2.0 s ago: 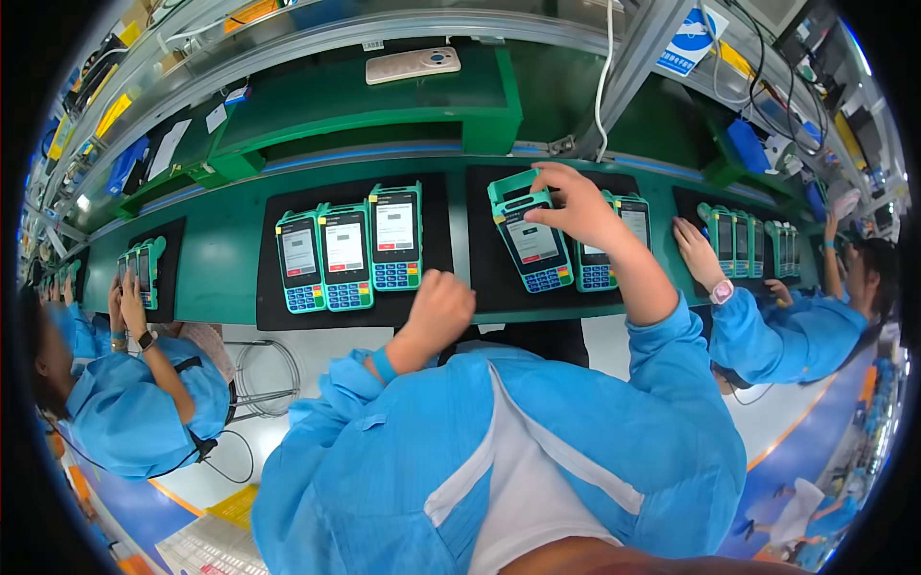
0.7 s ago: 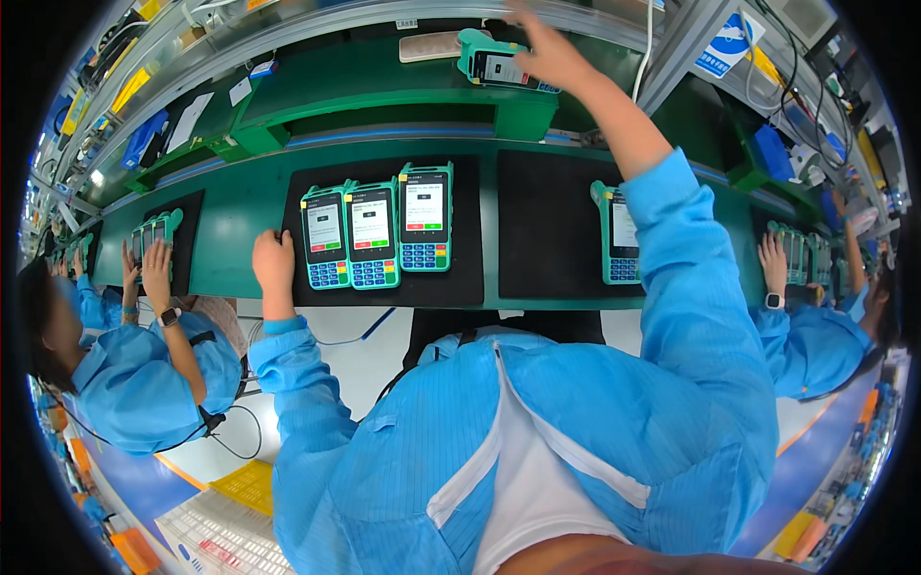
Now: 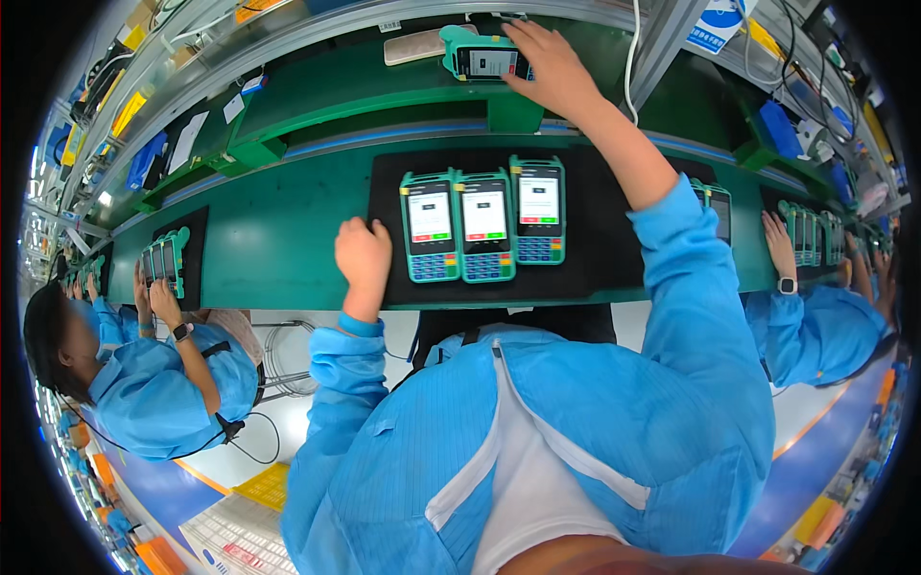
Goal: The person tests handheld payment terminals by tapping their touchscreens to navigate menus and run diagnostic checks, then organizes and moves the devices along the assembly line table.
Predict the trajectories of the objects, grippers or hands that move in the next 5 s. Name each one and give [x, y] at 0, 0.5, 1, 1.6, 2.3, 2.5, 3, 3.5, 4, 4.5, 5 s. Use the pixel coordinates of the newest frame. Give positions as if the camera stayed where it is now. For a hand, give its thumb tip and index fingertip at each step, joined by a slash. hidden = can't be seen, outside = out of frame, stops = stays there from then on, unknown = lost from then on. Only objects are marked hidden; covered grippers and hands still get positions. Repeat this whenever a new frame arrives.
green payment terminal: [429, 227] [446, 226] stops
green payment terminal: [485, 226] [500, 224] stops
left hand: [375, 222]/[364, 229] [390, 223]/[377, 225] [446, 228]/[410, 188] [436, 228]/[406, 189] [435, 239]/[436, 203] [435, 239]/[440, 207] [435, 239]/[442, 206] [433, 238]/[441, 205] [425, 234]/[420, 192] [362, 227]/[346, 218] [400, 223]/[382, 223]
right hand: [507, 71]/[505, 28] [485, 62]/[478, 28] [552, 177]/[575, 129] [529, 225]/[567, 161] [562, 218]/[566, 176] [543, 231]/[529, 201] [522, 239]/[515, 204] [562, 226]/[561, 191] [556, 229]/[575, 178] [561, 247]/[587, 196] [579, 223]/[600, 180]

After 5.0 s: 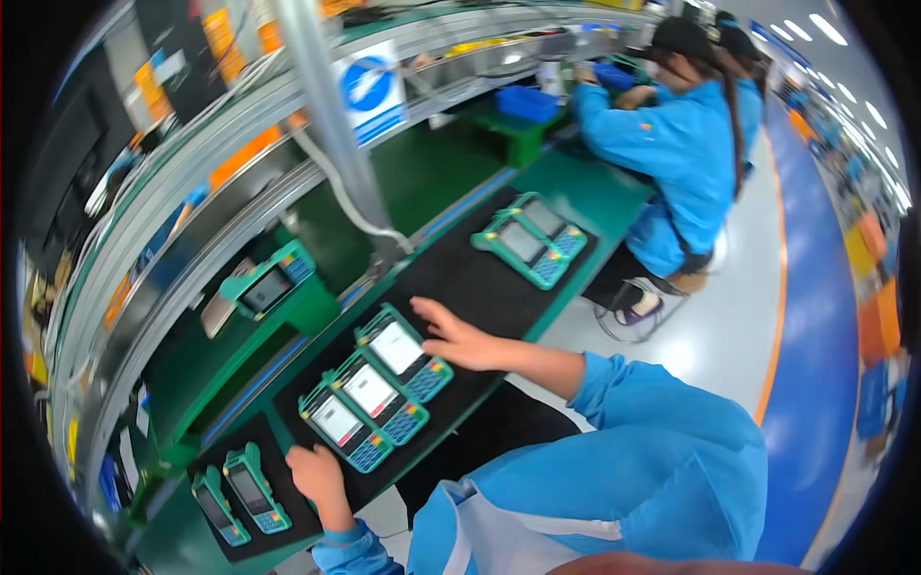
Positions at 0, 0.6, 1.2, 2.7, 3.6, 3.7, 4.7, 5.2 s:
left hand: [315, 446]/[303, 454] [308, 381]/[333, 385] [310, 391]/[303, 372] [302, 417]/[318, 395] [330, 417]/[319, 392] stops
right hand: [423, 349]/[414, 302] [402, 320]/[386, 300] [385, 328]/[363, 288] [410, 338]/[377, 311] [402, 352]/[369, 333] [403, 355]/[370, 340] [418, 354]/[375, 343] [433, 344]/[379, 336]

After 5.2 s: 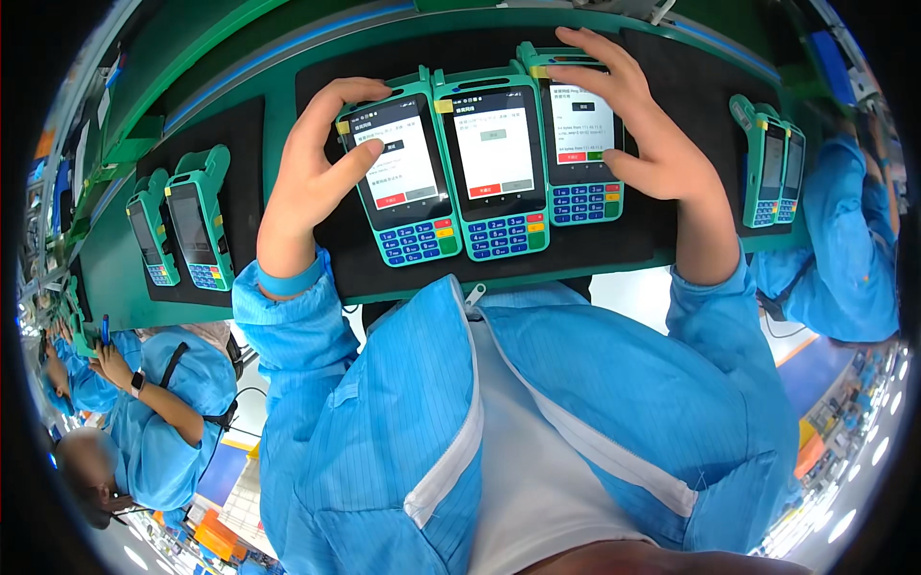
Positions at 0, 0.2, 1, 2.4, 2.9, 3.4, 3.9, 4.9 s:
black mat: [199, 210] [199, 210] [199, 210] [249, 207] [266, 198] stops
green payment terminal: [151, 234] [151, 234] [151, 234] [185, 230] [201, 222] [193, 231] [186, 235] [186, 235]
green payment terminal: [200, 226] [200, 226] [200, 226] [252, 209] [277, 199] [261, 214] [253, 216] [253, 216]
left hand: [372, 146]/[379, 95] [373, 144]/[379, 93] [135, 253]/[129, 244] [166, 230]/[157, 236] [175, 226]/[164, 229] [168, 242]/[161, 228] [204, 255]/[161, 236] [184, 264]/[165, 237]
right hand: [615, 150]/[557, 77] [605, 143]/[558, 64] [661, 149]/[672, 77] [664, 122]/[682, 70] [645, 124]/[677, 83] [637, 171]/[667, 126] [348, 269]/[314, 239] [270, 245]/[239, 218]

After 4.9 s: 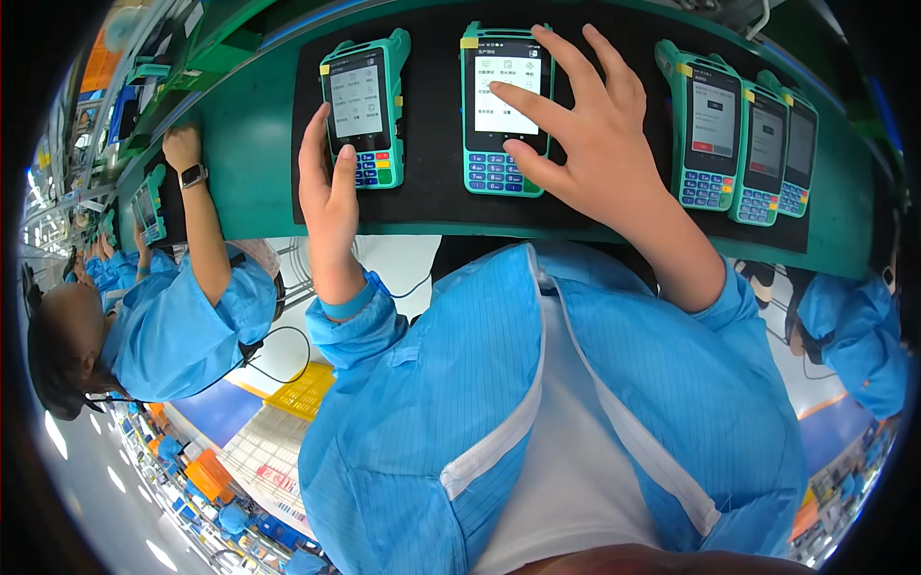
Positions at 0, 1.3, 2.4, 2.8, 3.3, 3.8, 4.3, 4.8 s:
left hand: [349, 145]/[325, 108] [382, 141]/[361, 99] [271, 154]/[270, 148] [280, 148]/[273, 146] [281, 148]/[278, 146] [287, 148]/[283, 145] [301, 146]/[293, 141] [308, 144]/[300, 143]
right hand: [525, 145]/[503, 98] [549, 133]/[541, 93] [772, 195]/[779, 170] [724, 177]/[751, 128] [671, 156]/[716, 101] [673, 161]/[714, 102] [704, 117]/[716, 32] outside

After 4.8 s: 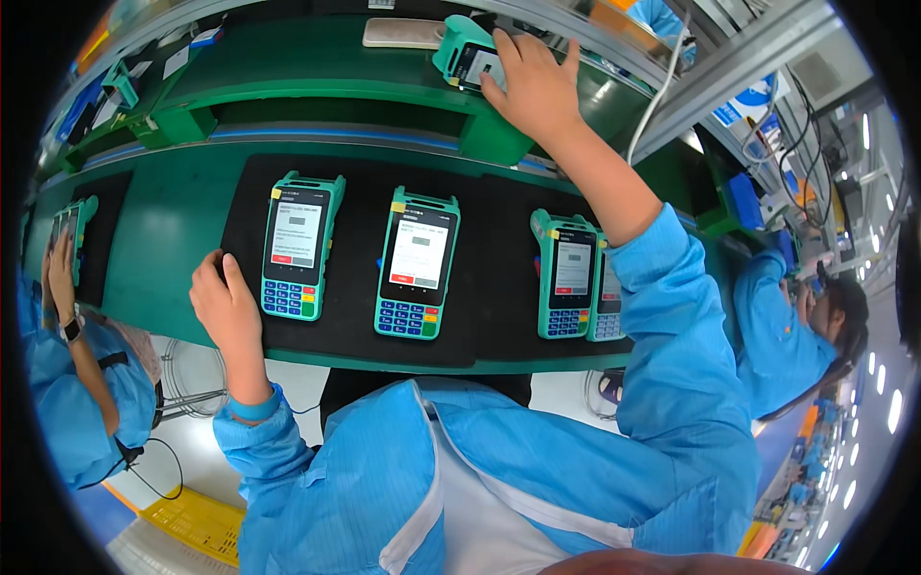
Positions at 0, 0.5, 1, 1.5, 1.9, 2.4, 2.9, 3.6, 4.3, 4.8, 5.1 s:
green payment terminal: [298, 247] [298, 247] [298, 247] [298, 247] [298, 247] [298, 247] [298, 247] [298, 247] [298, 247] [298, 247] [379, 251]
green payment terminal: [417, 264] [417, 264] [417, 264] [417, 264] [417, 264] [417, 264] [417, 264] [417, 264] [417, 264] [417, 264] [484, 263]
left hand: [226, 258]/[215, 252] [220, 258]/[211, 252] [214, 250]/[199, 246] [198, 251]/[187, 246] [184, 235]/[178, 237] [199, 242]/[191, 242] [203, 244]/[194, 242] [209, 244]/[201, 239] [270, 258]/[258, 248] [370, 269]/[343, 219] [373, 268]/[345, 214]
right hand: [487, 78]/[498, 33] [605, 169]/[621, 117] [589, 342]/[607, 302] [623, 320]/[630, 298] [616, 334]/[620, 313] [599, 331]/[609, 304] [573, 329]/[596, 291] [563, 327]/[590, 287] [510, 284]/[548, 226] [509, 286]/[536, 217] [508, 285]/[534, 214]

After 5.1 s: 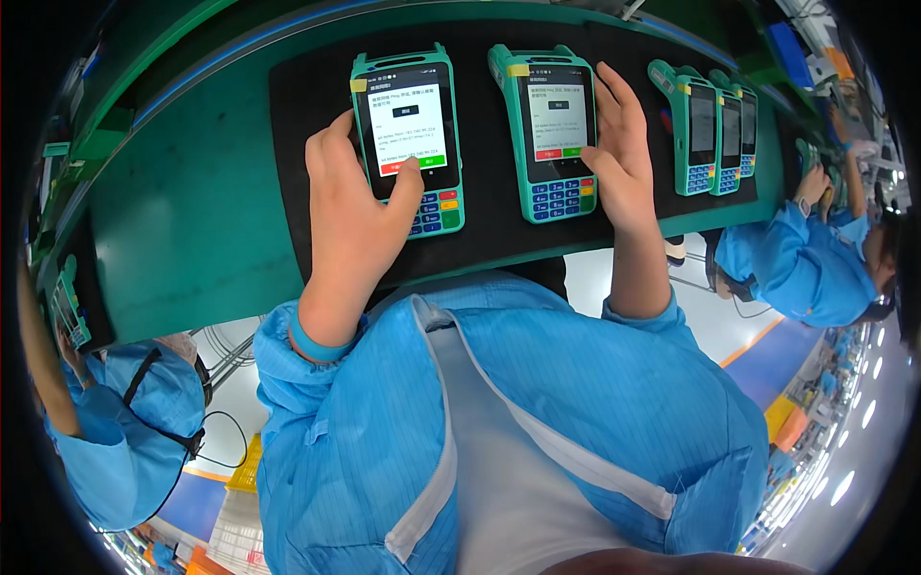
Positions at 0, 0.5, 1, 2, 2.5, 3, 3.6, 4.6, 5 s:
green payment terminal: [409, 144] [426, 142] [426, 138] [426, 137] [429, 132] stops
green payment terminal: [554, 135] [519, 128] [524, 124] [531, 121] [530, 115] [530, 117] [531, 119] [536, 124] hidden
left hand: [405, 165]/[350, 111] [425, 175]/[412, 112] [422, 166]/[384, 96] [414, 160]/[360, 90] [417, 163]/[379, 91] [418, 170]/[388, 114] [422, 172]/[403, 113] [432, 171]/[427, 114] [432, 170]/[428, 114]
right hand: [579, 155]/[599, 68] [544, 161]/[540, 75] [543, 161]/[537, 92] [532, 161]/[551, 78] [528, 161]/[547, 80] [531, 159]/[551, 81] [533, 157]/[545, 87] [536, 162]/[541, 100] unknown

